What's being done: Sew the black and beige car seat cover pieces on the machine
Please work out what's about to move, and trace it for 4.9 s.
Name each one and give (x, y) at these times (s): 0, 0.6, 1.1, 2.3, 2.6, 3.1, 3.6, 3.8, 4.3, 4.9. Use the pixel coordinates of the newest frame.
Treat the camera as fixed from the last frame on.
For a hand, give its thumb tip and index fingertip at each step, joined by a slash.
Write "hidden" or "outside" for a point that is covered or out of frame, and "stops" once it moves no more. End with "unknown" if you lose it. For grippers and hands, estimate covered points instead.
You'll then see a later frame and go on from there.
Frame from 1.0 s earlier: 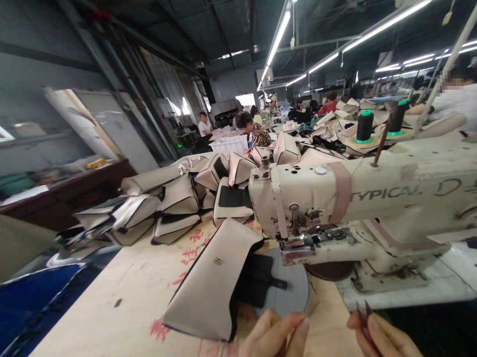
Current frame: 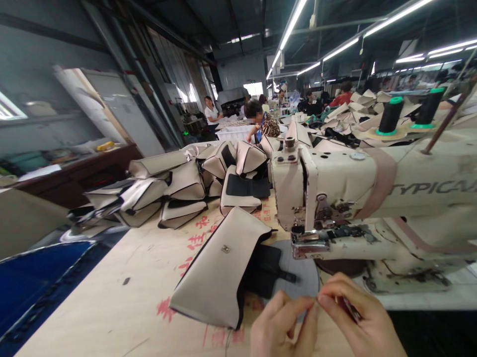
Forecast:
pink thread snips: (350, 308) (324, 241) (322, 242) stops
left hand: (312, 310)/(315, 308) (287, 242)/(294, 243) (285, 241)/(291, 245) (286, 242)/(293, 242) (287, 242)/(292, 241) (287, 244)/(294, 243) (287, 243)/(293, 244) (287, 243)/(293, 243) (289, 244)/(295, 247) (289, 243)/(295, 243)
right hand: (324, 302)/(323, 312) (316, 240)/(318, 236) (315, 240)/(323, 241) (314, 242)/(320, 245) stops

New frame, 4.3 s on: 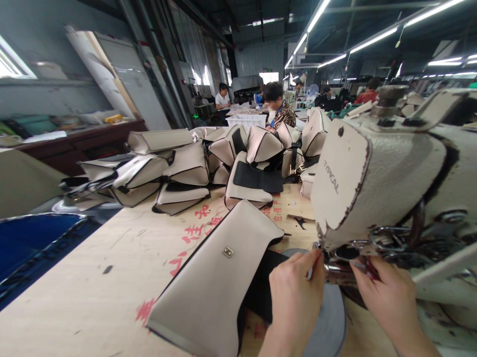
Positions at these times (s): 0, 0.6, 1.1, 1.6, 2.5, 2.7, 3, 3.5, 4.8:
pink thread snips: (367, 268) (368, 269) (366, 268) (354, 276) (337, 269) (333, 266) (341, 273) (368, 284) (340, 274)
left hand: (317, 262)/(324, 266) (318, 261)/(325, 261) (316, 257)/(324, 257) (316, 257)/(322, 254) (314, 258)/(322, 257) (311, 258)/(319, 252) (313, 257)/(321, 255) (315, 255)/(321, 259) (313, 261)/(318, 251)
right hand: (354, 262)/(360, 266) (353, 263)/(359, 268) (354, 264)/(360, 267) (342, 266)/(342, 260) (338, 259)/(338, 261) (339, 260)/(336, 261) (342, 268)/(340, 263) (346, 277)/(349, 269) (336, 266)/(336, 262)

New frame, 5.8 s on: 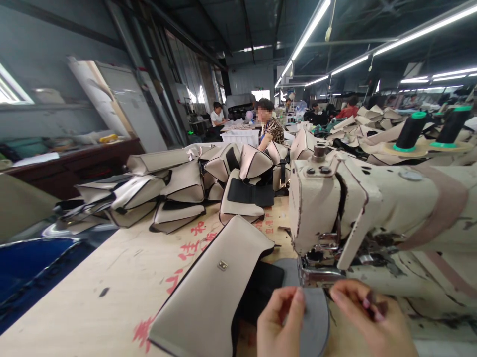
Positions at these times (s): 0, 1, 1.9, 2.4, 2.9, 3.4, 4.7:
pink thread snips: (373, 308) (336, 276) (337, 279) (327, 283) (323, 291) (317, 297) (345, 338)
left hand: (300, 289)/(299, 288) (303, 295)/(302, 295) (303, 296)/(302, 296) (301, 293)/(301, 291) (295, 271)/(296, 268) (293, 298)/(290, 294) (270, 277)/(277, 296)
right hand: (335, 287)/(332, 294) (317, 270)/(321, 278) (317, 271)/(320, 280) (314, 271)/(318, 273) (314, 284)/(319, 267) (314, 302)/(315, 289) (319, 299)/(318, 266)

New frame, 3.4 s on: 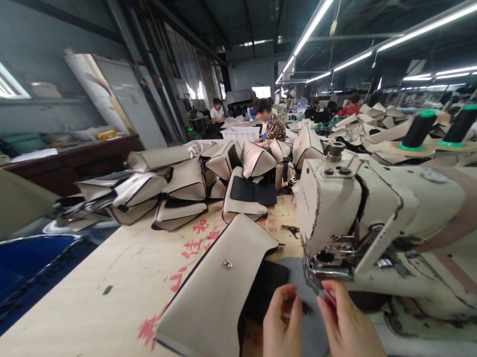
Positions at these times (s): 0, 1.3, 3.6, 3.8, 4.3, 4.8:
beige and black bag piece: (224, 288) (224, 288) outside outside outside (329, 351)
pink thread snips: (325, 296) (359, 338) (418, 284) stops
left hand: (300, 297)/(297, 293) (278, 276)/(285, 295) outside/(278, 353) (308, 339)/(320, 323) (310, 327)/(309, 322) (304, 319)/(322, 313)
right hand: (323, 301)/(322, 288) (332, 300)/(328, 265) (333, 334)/(312, 314) (337, 334)/(322, 328) (338, 330)/(329, 335) (331, 321)/(325, 327)

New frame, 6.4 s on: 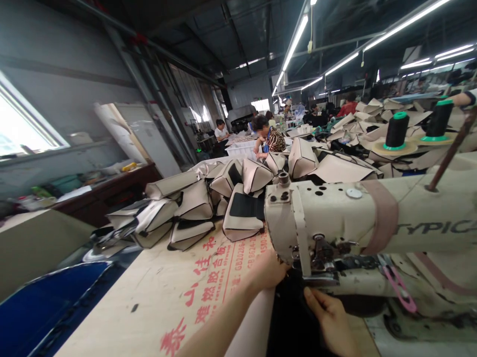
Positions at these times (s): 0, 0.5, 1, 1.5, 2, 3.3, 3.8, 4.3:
beige and black bag piece: (279, 319) (279, 311) (257, 325) (250, 319) (249, 306) (248, 319) (251, 321) (252, 321)
right hand: (304, 289)/(296, 296) (307, 287)/(297, 292) (306, 289)/(297, 290) (303, 290)/(295, 290) (303, 283)/(296, 282) (330, 296)/(322, 289) unknown

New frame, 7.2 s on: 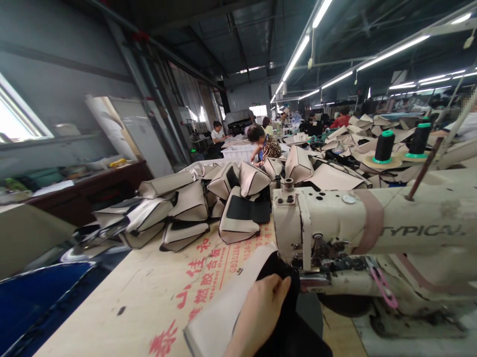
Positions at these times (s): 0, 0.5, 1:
beige and black bag piece: (253, 307) (265, 300) (232, 349)
left hand: (283, 275)/(281, 293) (279, 280)/(281, 266) (242, 334)/(246, 322)

